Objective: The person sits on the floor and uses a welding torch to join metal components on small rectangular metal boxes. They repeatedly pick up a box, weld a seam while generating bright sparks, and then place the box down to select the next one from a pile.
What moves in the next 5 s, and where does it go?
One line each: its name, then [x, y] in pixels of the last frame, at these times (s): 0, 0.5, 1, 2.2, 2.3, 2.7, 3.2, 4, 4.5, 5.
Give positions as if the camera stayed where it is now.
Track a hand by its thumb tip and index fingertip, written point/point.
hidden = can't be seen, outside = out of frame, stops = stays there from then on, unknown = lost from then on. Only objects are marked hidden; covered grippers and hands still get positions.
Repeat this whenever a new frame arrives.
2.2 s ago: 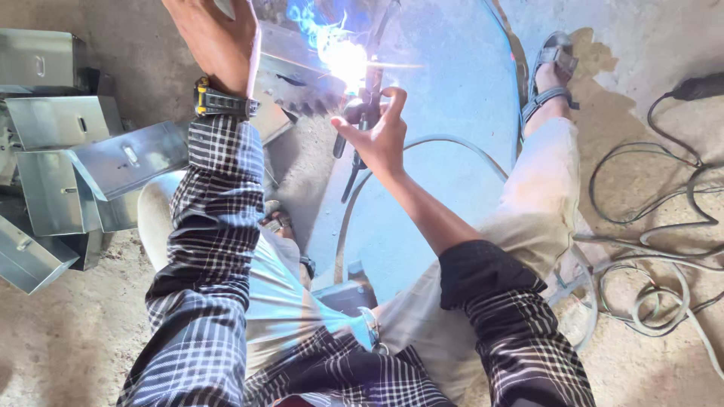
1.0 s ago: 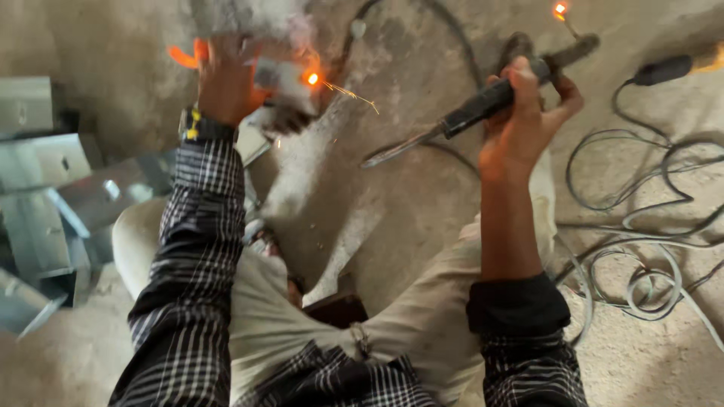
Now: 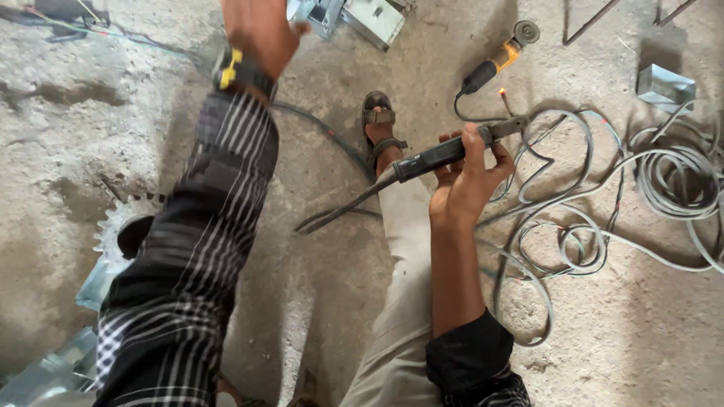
black welding electrode holder: [452, 150] [434, 137] [302, 140] [209, 217] [210, 215] [203, 215] [206, 213] [196, 217] [193, 224] [210, 210]
orange-framed safety glasses: [123, 283] [153, 329] [175, 362] [197, 207] [170, 219] [41, 279] outside [6, 250] [14, 249] hidden
rectangular sheet-metal box: hidden hidden [96, 378] [50, 245] [77, 234] [74, 226] [74, 226] [74, 226] [74, 226] [112, 216]
right hand: [471, 132]/[497, 140] [472, 106]/[447, 112] [300, 118]/[304, 118] [191, 247]/[213, 204] [192, 245]/[213, 200] [192, 244]/[210, 197] [190, 242]/[208, 196] [179, 243]/[194, 205] [181, 245]/[190, 212] [185, 224]/[212, 189]

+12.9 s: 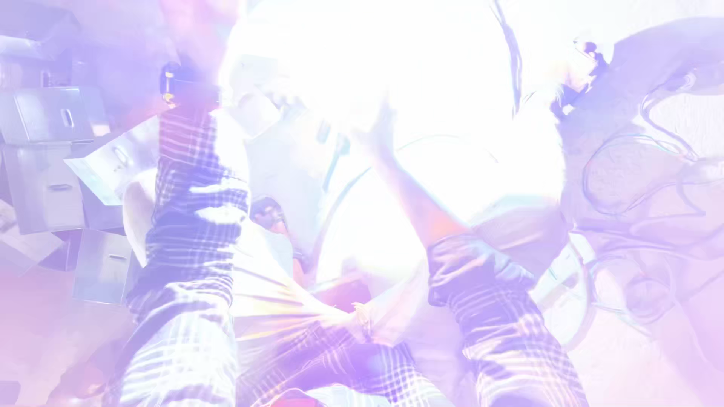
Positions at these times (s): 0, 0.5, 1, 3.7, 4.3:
black welding electrode holder: hidden [363, 91] [362, 90] [361, 98] [355, 107]
orange-framed safety glasses: hidden [207, 24] [232, 52] hidden hidden
rectangular sheet-metal box: hidden [298, 58] [282, 58] [288, 41] [290, 47]
right hand: [327, 104]/[364, 77] [335, 98]/[375, 72] [340, 98]/[379, 69] [335, 109]/[373, 82] [340, 108]/[376, 82]

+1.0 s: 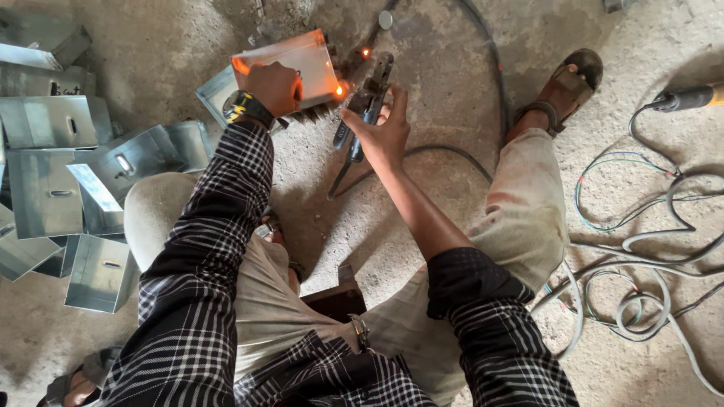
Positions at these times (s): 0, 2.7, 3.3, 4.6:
black welding electrode holder: [366, 104] [365, 111] [359, 119] [354, 114]
rectangular sheet-metal box: [290, 72] [299, 57] [299, 62] [293, 72]
left hand: [300, 98]/[292, 94] [243, 14]/[216, 11] [292, 44]/[291, 44] unknown
right hand: [346, 111]/[383, 85] [341, 121]/[377, 97] [345, 120]/[379, 97] [332, 123]/[366, 91]

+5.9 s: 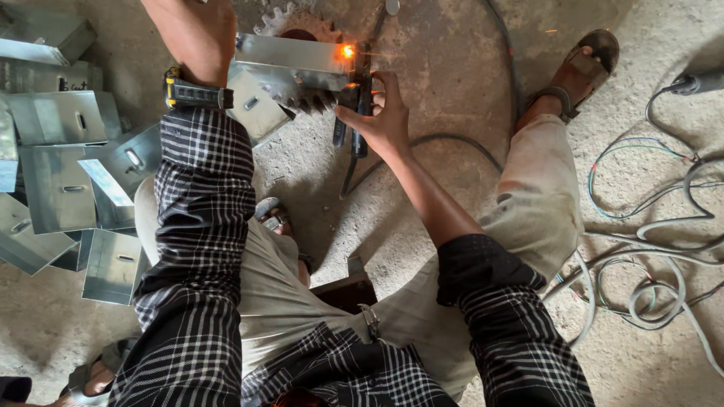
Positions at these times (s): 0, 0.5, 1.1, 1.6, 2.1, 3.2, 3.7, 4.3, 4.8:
black welding electrode holder: [359, 99] [361, 100] [379, 90] [630, 145] [638, 140] [393, 89] [386, 102] [399, 108] [389, 109]
orange-framed safety glasses: hidden hidden [192, 24] [265, 13] outside hidden [219, 175] hidden hidden
rectangular sheet-metal box: [292, 61] [292, 61] [294, 66] [338, 86] hidden hidden hidden hidden hidden
rectangular sheet-metal box: [256, 107] [256, 107] [256, 107] [256, 107] [256, 107] [256, 107] [256, 107] [191, 98] [277, 50]
right hand: [339, 109]/[369, 75] [342, 110]/[369, 80] [366, 90]/[403, 62] [680, 133]/[654, 118] [675, 145]/[659, 123] [391, 78]/[396, 52] [381, 96]/[391, 57] [393, 96]/[407, 65] [383, 103]/[400, 73]

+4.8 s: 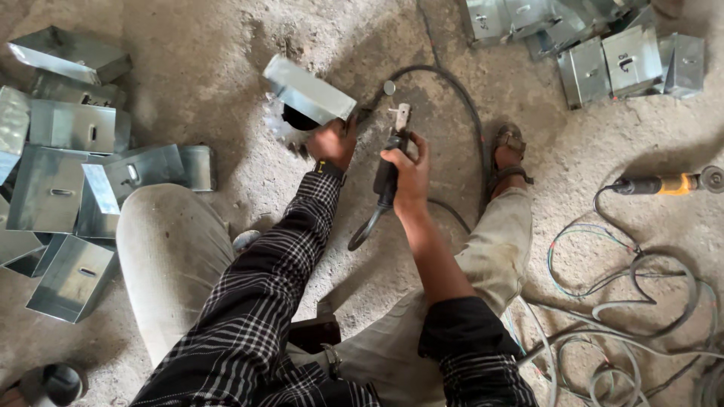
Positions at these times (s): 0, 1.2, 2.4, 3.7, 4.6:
black welding electrode holder: [391, 158] [376, 150] [377, 145] [370, 156] [374, 151]
rectangular sheet-metal box: [309, 90] [324, 94] [324, 94] [323, 92] [309, 98]
left hand: [355, 114]/[345, 126] [171, 19]/[173, 21] [276, 69]/[262, 71] [281, 71]/[254, 79] [307, 83]/[302, 77]
right hand: [388, 152]/[406, 133] [362, 155]/[391, 130] [367, 149]/[394, 132] [356, 151]/[380, 130] [374, 153]/[389, 136]

